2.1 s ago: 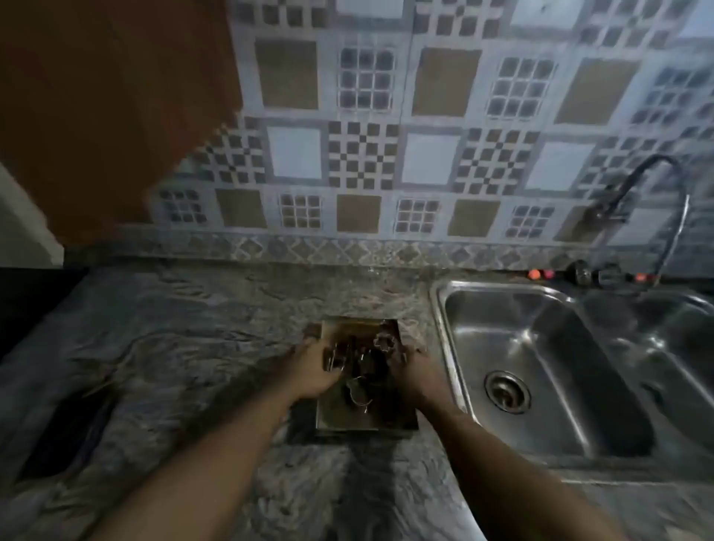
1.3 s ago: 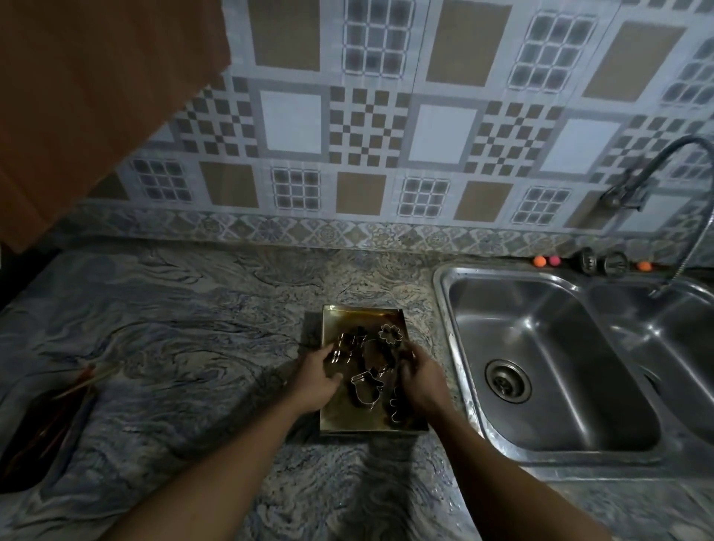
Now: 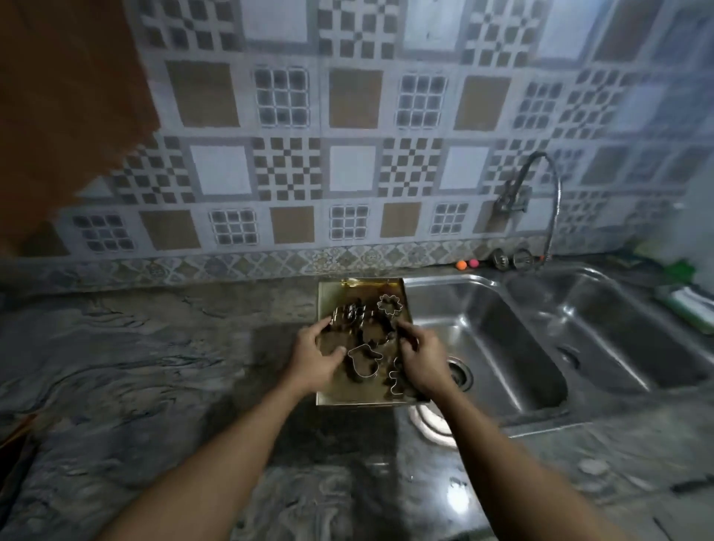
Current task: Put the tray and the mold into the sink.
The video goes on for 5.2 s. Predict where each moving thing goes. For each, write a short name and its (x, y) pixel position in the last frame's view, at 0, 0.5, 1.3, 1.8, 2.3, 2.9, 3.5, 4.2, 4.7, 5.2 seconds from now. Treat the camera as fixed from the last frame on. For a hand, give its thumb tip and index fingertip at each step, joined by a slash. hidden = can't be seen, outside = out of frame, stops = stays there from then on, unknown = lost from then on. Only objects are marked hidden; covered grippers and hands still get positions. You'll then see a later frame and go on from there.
stained golden baking tray: (366, 342) (538, 378) (647, 349) (618, 315) (588, 324) (572, 347) stops
bunch of metal cookie cutters: (368, 338) (542, 372) (653, 348) (622, 316) (593, 326) (577, 349) (583, 345) (584, 344) (580, 346) (574, 344)
left hand: (343, 351)/(330, 318) (515, 384)/(493, 344) (634, 354)/(609, 323) (610, 321)/(584, 301) (584, 333)/(559, 315) (568, 357)/(545, 339) (578, 349)/(548, 326) (597, 367)/(566, 332) (592, 372)/(566, 333) (593, 366)/(564, 343)
right hand: (403, 339)/(394, 320) (588, 367)/(569, 352) (690, 352)/(674, 337) (644, 310)/(630, 300) (609, 322)/(597, 313) (595, 344)/(582, 336) (597, 351)/(584, 334) (600, 358)/(576, 326) (607, 365)/(563, 324) (593, 358)/(562, 331)

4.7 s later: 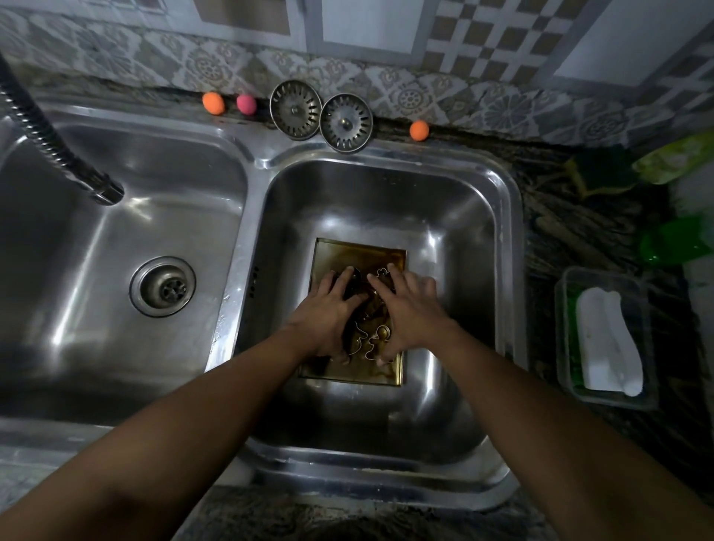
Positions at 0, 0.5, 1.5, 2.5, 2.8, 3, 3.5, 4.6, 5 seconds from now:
bunch of metal cookie cutters: (367, 315) (364, 308) (364, 300) (375, 386) (371, 387) (371, 389) (368, 396) (370, 400) (371, 400)
left hand: (347, 359)/(367, 286) (352, 354)/(358, 298) (353, 347)/(353, 293) (360, 444)/(365, 393) (355, 432)/(362, 384) (357, 412)/(362, 375) (356, 404)/(362, 379) (365, 397)/(364, 396) (357, 380)/(353, 357)
right hand: (378, 359)/(372, 271) (371, 339)/(368, 279) (370, 330)/(374, 272) (375, 428)/(393, 357) (376, 426)/(387, 362) (377, 427)/(383, 369) (386, 425)/(379, 396) (387, 412)/(378, 395) (383, 394)/(382, 377)

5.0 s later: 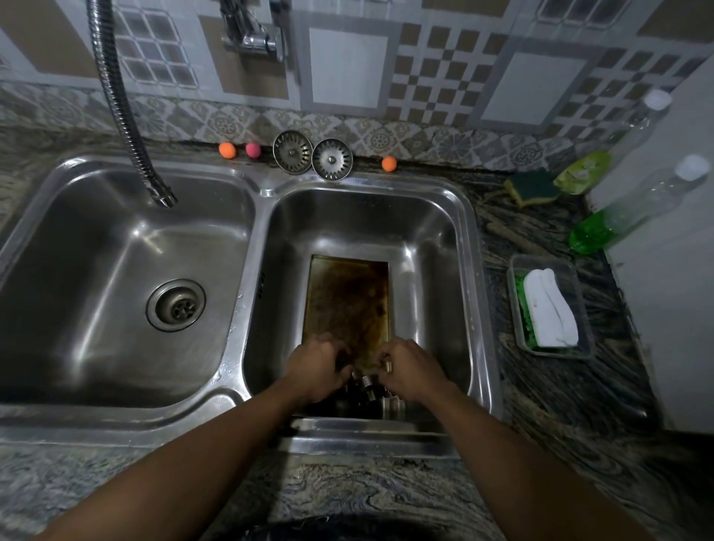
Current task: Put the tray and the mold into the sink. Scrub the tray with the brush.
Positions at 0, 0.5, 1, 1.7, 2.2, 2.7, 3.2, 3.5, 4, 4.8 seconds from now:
stained golden baking tray: (348, 312) (347, 313) (347, 309) (361, 277) (377, 245) (390, 238) (393, 243) (396, 243) (396, 241) (397, 251)
white scrub brush with green bristles: (549, 308) (549, 308) (549, 308) (549, 308) (549, 308) (542, 309) (540, 298) (566, 281) (567, 272) (393, 183)
left hand: (353, 363)/(349, 347) (312, 339)/(313, 322) (312, 336)/(310, 323) (320, 291)/(315, 258) (345, 262)/(340, 222) (360, 256)/(353, 216) (363, 260)/(357, 220) (365, 260)/(359, 220) (362, 256)/(359, 214) (362, 257)/(366, 224)
right hand: (377, 375)/(375, 362) (382, 345)/(381, 333) (390, 335)/(390, 329) (410, 305)/(405, 301) (423, 261)/(428, 239) (544, 289)/(561, 273) (530, 304)/(559, 268) (556, 286)/(591, 250) (561, 275)/(593, 240) (387, 189)/(401, 146)

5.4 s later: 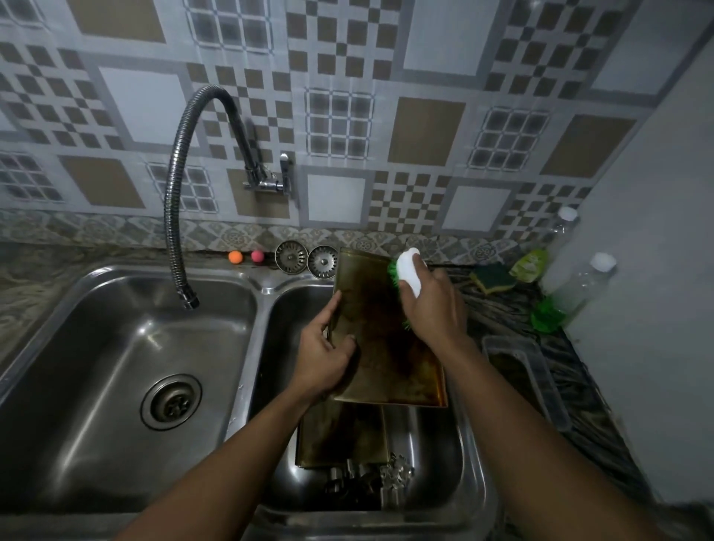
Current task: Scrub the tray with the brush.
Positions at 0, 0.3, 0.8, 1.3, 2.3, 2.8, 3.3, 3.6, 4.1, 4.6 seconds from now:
stained golden baking tray: (384, 331) (378, 323) (370, 310) (370, 305) (372, 297) (376, 303) (378, 296) (363, 285) (361, 294) (366, 293)
white scrub brush with green bristles: (408, 279) (398, 290) (393, 296) (379, 296) (394, 277) (381, 250) (367, 240) (356, 266) (346, 299) (349, 291)
left hand: (352, 336)/(340, 291) (335, 314)/(331, 287) (330, 301)/(334, 276) (325, 298)/(331, 273) (324, 288)/(327, 262) (320, 296)/(321, 269) (324, 287)/(326, 261) (316, 279)/(317, 252) (308, 291)/(309, 265) (312, 291)/(315, 264)
right hand: (403, 281)/(420, 251) (392, 292)/(407, 262) (382, 301)/(407, 266) (369, 303)/(390, 266) (385, 284)/(404, 247) (375, 258)/(392, 222) (361, 248)/(378, 210) (347, 275)/(366, 236) (337, 308)/(359, 267) (338, 301)/(360, 259)

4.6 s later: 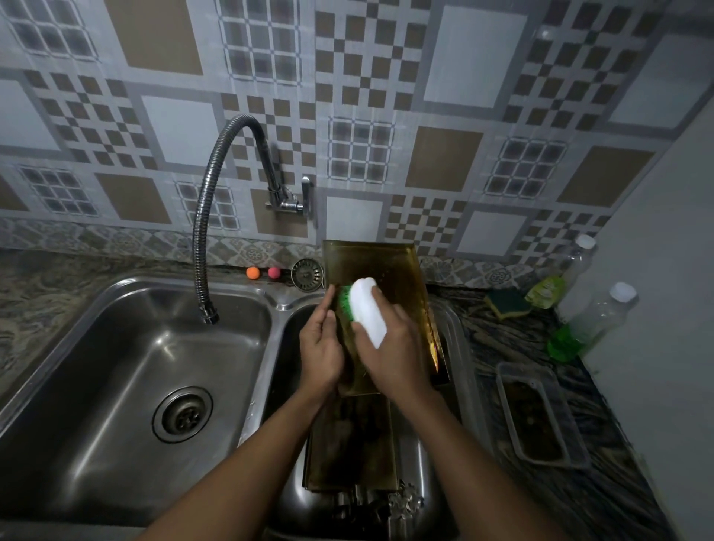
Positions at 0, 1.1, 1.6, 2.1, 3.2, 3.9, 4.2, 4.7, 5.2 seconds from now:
stained golden baking tray: (382, 316) (372, 307) (363, 312) (361, 321) (387, 352) (364, 324) (375, 326) (375, 328) (390, 351)
white scrub brush with green bristles: (365, 313) (433, 288) (419, 298) (386, 300) (408, 289) (377, 337) (365, 326) (381, 320) (378, 295)
left hand: (328, 311)/(332, 285) (322, 301)/(324, 278) (404, 281)/(387, 241) (358, 273)/(344, 249) (344, 300)/(339, 267) (316, 286)/(308, 257) (330, 286)/(323, 256) (330, 288)/(325, 258) (343, 295)/(346, 268)
right hand: (354, 323)/(377, 282) (417, 311)/(424, 275) (401, 326)/(405, 288) (373, 331)/(366, 302) (401, 291)/(421, 256) (373, 353)/(387, 307) (357, 342)/(377, 297) (372, 337)/(393, 293) (373, 309)/(389, 267)

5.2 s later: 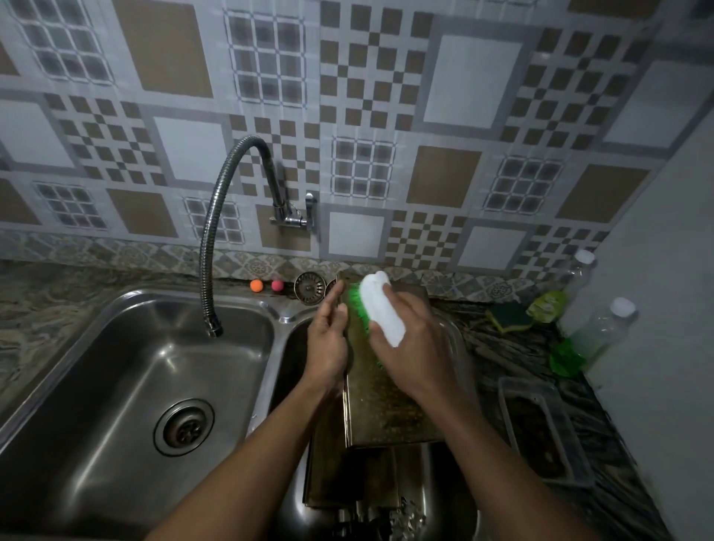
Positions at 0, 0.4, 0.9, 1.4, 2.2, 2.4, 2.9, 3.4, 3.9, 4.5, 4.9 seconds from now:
stained golden baking tray: (390, 365) (386, 359) (371, 352) (373, 351) (378, 334) (377, 326) (381, 336) (364, 351) (275, 442) (124, 421) (150, 416)
white scrub brush with green bristles: (379, 309) (404, 295) (390, 326) (402, 328) (403, 321) (421, 310) (444, 303) (445, 317) (356, 383) (203, 395) (218, 392)
left hand: (345, 308)/(348, 282) (338, 302)/(339, 276) (347, 302)/(334, 269) (345, 295)/(381, 301) (373, 303)/(377, 306) (378, 309)/(381, 284) (355, 344)/(339, 301) (336, 363)/(313, 313) (242, 456)/(228, 405) (92, 433)/(96, 387) (115, 430)/(127, 391)
right hand: (374, 322)/(390, 282) (395, 297)/(416, 267) (378, 336)/(380, 299) (359, 372)/(393, 299) (373, 365)/(384, 330) (394, 343)/(403, 318) (424, 315)/(428, 303) (417, 325)/(424, 311) (338, 406)/(334, 387) (175, 419)/(188, 394) (191, 421)/(202, 398)

